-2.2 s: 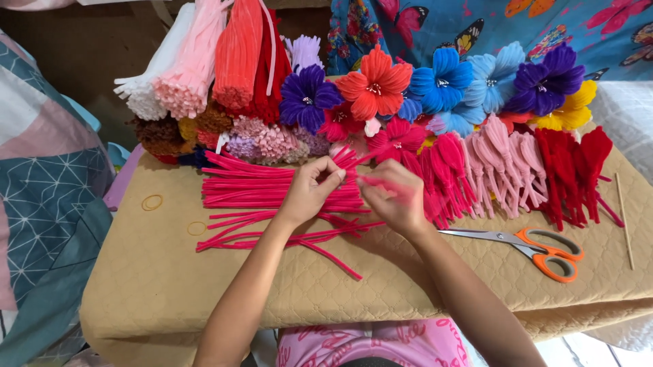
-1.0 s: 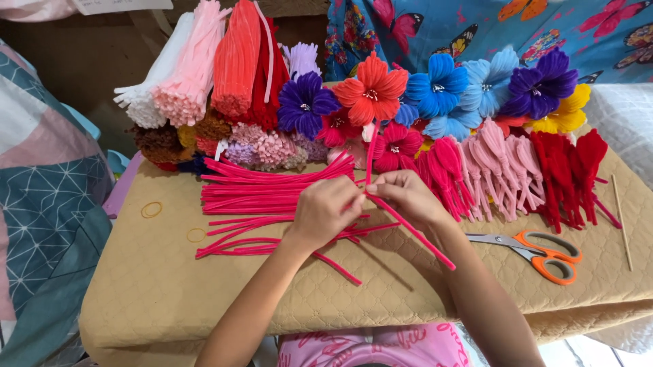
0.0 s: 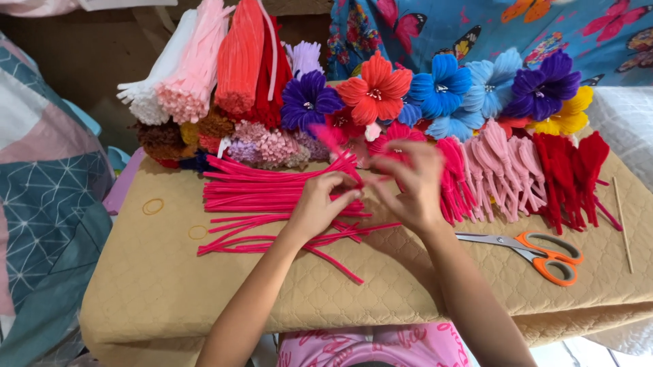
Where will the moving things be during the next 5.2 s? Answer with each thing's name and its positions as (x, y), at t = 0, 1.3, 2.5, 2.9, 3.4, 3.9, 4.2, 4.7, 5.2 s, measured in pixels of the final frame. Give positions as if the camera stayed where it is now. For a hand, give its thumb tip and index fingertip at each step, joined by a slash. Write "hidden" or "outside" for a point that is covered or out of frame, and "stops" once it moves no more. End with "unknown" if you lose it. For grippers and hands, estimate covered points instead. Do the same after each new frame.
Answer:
hot pink pipe cleaner petal: (352, 178) (342, 170) (353, 181) (360, 186) (367, 188) (361, 197) (357, 192) (359, 193) (361, 199)
left hand: (361, 194)/(359, 188) (338, 159)/(337, 158) (368, 195)/(351, 174) (350, 176)/(352, 152) (367, 196)/(373, 193) (375, 206)/(357, 230) (374, 195)/(372, 219) (371, 200)/(384, 212) (378, 211)/(396, 228)
right hand: (367, 177)/(371, 161) (369, 184)/(368, 170) (362, 188)/(361, 183) (370, 188)/(372, 183) (370, 185)/(371, 182) (376, 185)/(374, 182) (377, 178)/(373, 172) (371, 187)/(365, 181) (382, 193)/(377, 170)

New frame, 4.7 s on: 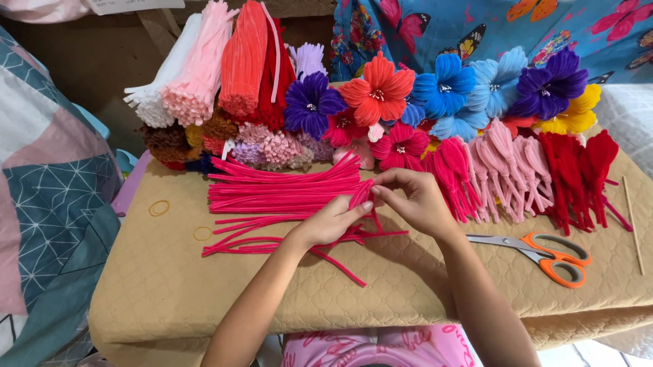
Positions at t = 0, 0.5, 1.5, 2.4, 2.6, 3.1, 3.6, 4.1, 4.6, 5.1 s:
hot pink pipe cleaner petal: (362, 196) (364, 202) (371, 211) (325, 187) (322, 187) (322, 188) (326, 189) (327, 193) (340, 212) (341, 233)
left hand: (374, 204)/(388, 215) (381, 214)/(399, 232) (392, 230)/(405, 239) (342, 175)/(353, 142) (334, 170)/(344, 137) (334, 172)/(343, 139) (341, 176)/(364, 149) (344, 180)/(363, 148) (339, 199)/(352, 212) (359, 226)/(363, 225)
right hand: (374, 191)/(369, 184) (385, 196)/(380, 174) (377, 203)/(368, 188) (351, 192)/(347, 181) (346, 204)/(346, 177) (348, 197)/(348, 178) (352, 197)/(352, 189) (357, 197)/(355, 192) (368, 205)/(365, 204) (366, 217)/(367, 216)

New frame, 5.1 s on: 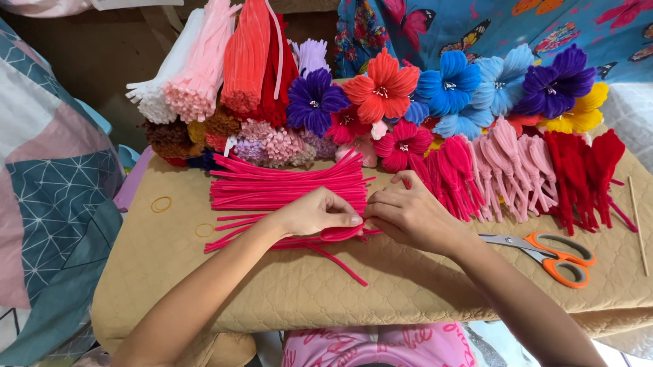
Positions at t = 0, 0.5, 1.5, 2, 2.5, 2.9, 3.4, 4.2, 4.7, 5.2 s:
hot pink pipe cleaner petal: (343, 230) (347, 229) (363, 190) (363, 196) (364, 202) (371, 215) (360, 208) (362, 222) (345, 231) (353, 232)
left hand: (361, 224)/(365, 223) (359, 230)/(359, 234) (359, 195)/(354, 202) (351, 198)/(348, 199) (359, 199)/(352, 203) (369, 219)/(360, 220) (364, 206)/(368, 210) (358, 222)/(352, 223) (355, 223)/(358, 228) (354, 236)/(355, 236)
right hand: (368, 215)/(370, 214) (370, 224)/(370, 222) (380, 190)/(372, 191) (378, 204)/(375, 202) (368, 211)/(367, 211) (376, 210)/(377, 209) (377, 202)/(377, 201) (372, 216)/(369, 216) (369, 223)/(366, 215) (369, 231)/(371, 231)

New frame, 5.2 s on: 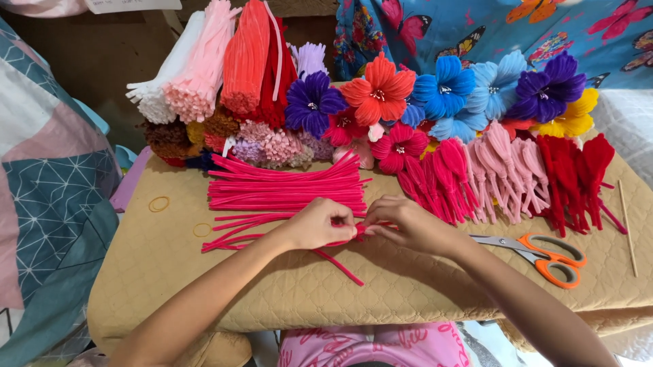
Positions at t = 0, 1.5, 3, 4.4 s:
hot pink pipe cleaner petal: (351, 231) (356, 227) (355, 190) hidden
left hand: (351, 235)/(352, 235) (350, 236)/(345, 233) (333, 142)/(339, 154) (331, 192)/(328, 149)
right hand: (367, 230)/(368, 230) (361, 234)/(362, 235) (368, 210)/(367, 213) (338, 197)/(338, 191)

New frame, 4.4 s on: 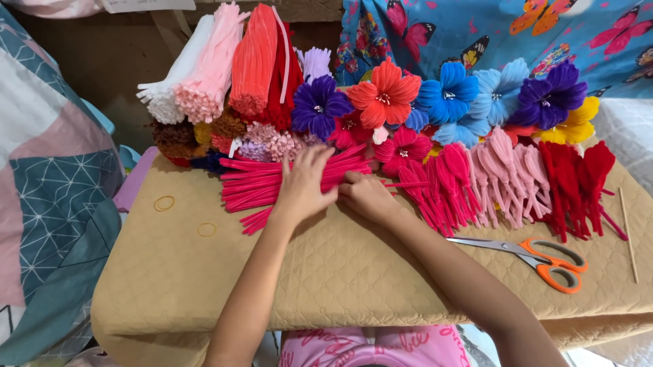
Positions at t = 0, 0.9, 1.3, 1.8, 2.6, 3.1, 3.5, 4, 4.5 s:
large bunch of hot pink pipe cleaners: (278, 180) (293, 180) stops
small bunch of loose hot pink pipe cleaners: (261, 217) (274, 215) stops
hot pink pipe cleaner: hidden hidden (339, 133) (318, 145) (380, 187) (374, 183) (373, 186) (331, 155) (325, 153)
left hand: (337, 192)/(335, 150) (339, 168)/(343, 164) (348, 142)/(346, 128) (271, 128)/(275, 117) (343, 149)/(347, 146) (370, 162)/(370, 160) (376, 164)/(377, 160) (315, 145)/(322, 143) (308, 143)/(314, 139)
right hand: (343, 198)/(343, 192) (435, 126)/(434, 117) (356, 180)/(353, 168) (384, 171)/(379, 164) (415, 136)/(415, 135) (373, 165)/(385, 158) (374, 170)/(386, 157) (353, 186)/(362, 163) (359, 176)/(362, 165)

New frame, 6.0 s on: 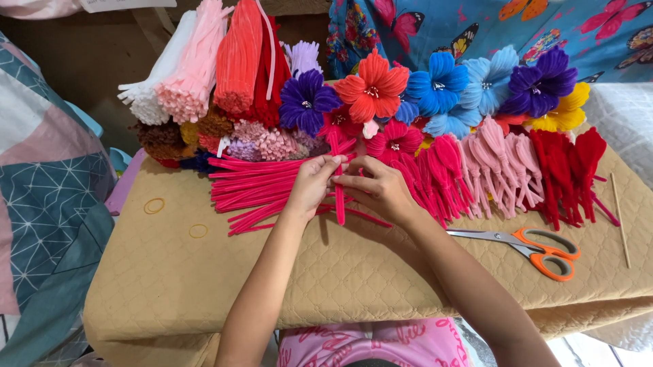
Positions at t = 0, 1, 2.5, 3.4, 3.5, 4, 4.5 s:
hot pink pipe cleaner: (339, 181) (342, 167) (339, 167) (335, 166) (335, 166) (345, 173) (303, 146)
left hand: (339, 159)/(346, 159) (325, 146)/(336, 133) (326, 147)/(327, 135) (320, 150)/(318, 139) (319, 150)/(317, 139) (336, 176)/(348, 149) (315, 149)/(318, 142)
right hand: (343, 185)/(335, 179) (343, 184)/(343, 187) (346, 184)/(342, 172) (346, 183)/(346, 182) (346, 181)/(346, 182) (349, 179)/(348, 175) (329, 211)/(330, 207)

